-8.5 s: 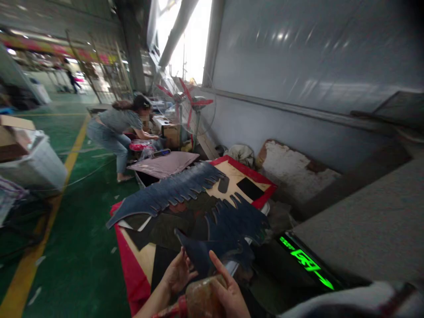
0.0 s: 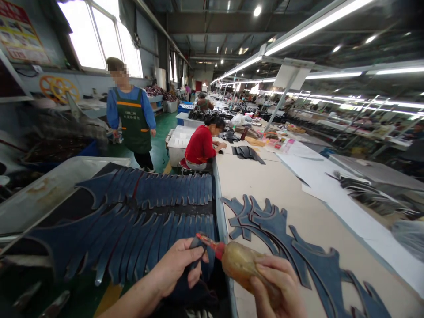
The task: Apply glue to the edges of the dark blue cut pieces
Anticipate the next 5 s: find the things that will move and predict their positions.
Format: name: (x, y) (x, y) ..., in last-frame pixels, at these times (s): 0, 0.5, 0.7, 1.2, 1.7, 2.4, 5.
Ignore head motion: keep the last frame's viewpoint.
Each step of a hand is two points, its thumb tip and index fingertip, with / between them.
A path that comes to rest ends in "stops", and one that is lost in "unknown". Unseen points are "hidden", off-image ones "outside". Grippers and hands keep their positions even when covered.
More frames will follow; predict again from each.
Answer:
glue bottle with red nozzle: (242, 265) (257, 264) (272, 261) (273, 271) (266, 257) (253, 250) hidden
dark blue cut piece: (190, 274) (202, 270) (204, 267) (202, 271) (201, 267) (195, 268) hidden
left hand: (207, 247)/(205, 262) (219, 249)/(216, 262) (218, 245)/(215, 258) (215, 242)/(211, 255) (214, 239)/(211, 253) (204, 236)/(206, 241) outside
right hand: (257, 275)/(259, 274) (273, 273)/(274, 271) (288, 266)/(290, 266) (289, 274)/(291, 275) (284, 268)/(285, 267) (268, 243)/(265, 242) unknown

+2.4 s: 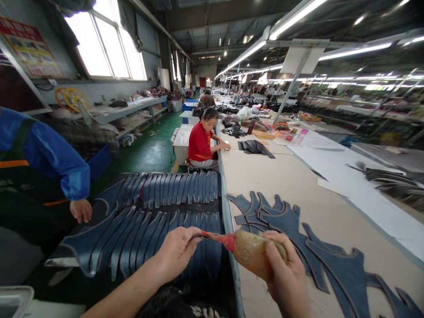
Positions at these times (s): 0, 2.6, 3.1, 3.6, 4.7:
glue bottle with red nozzle: (252, 252) hidden hidden outside hidden
dark blue cut piece: (189, 269) hidden hidden outside hidden
left hand: (198, 236)/(202, 241) outside unknown

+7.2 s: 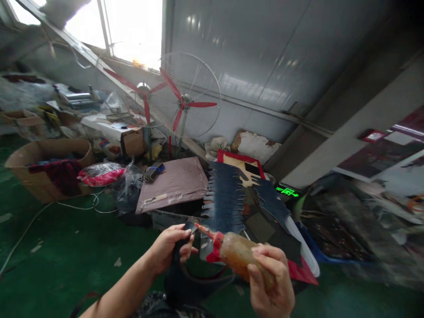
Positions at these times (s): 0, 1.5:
glue bottle with red nozzle: (238, 254) (338, 285)
dark blue cut piece: (182, 278) (292, 261)
left hand: (193, 232)/(189, 240) (281, 251)/(291, 251)
right hand: (251, 265)/(253, 258) (359, 282)/(351, 281)

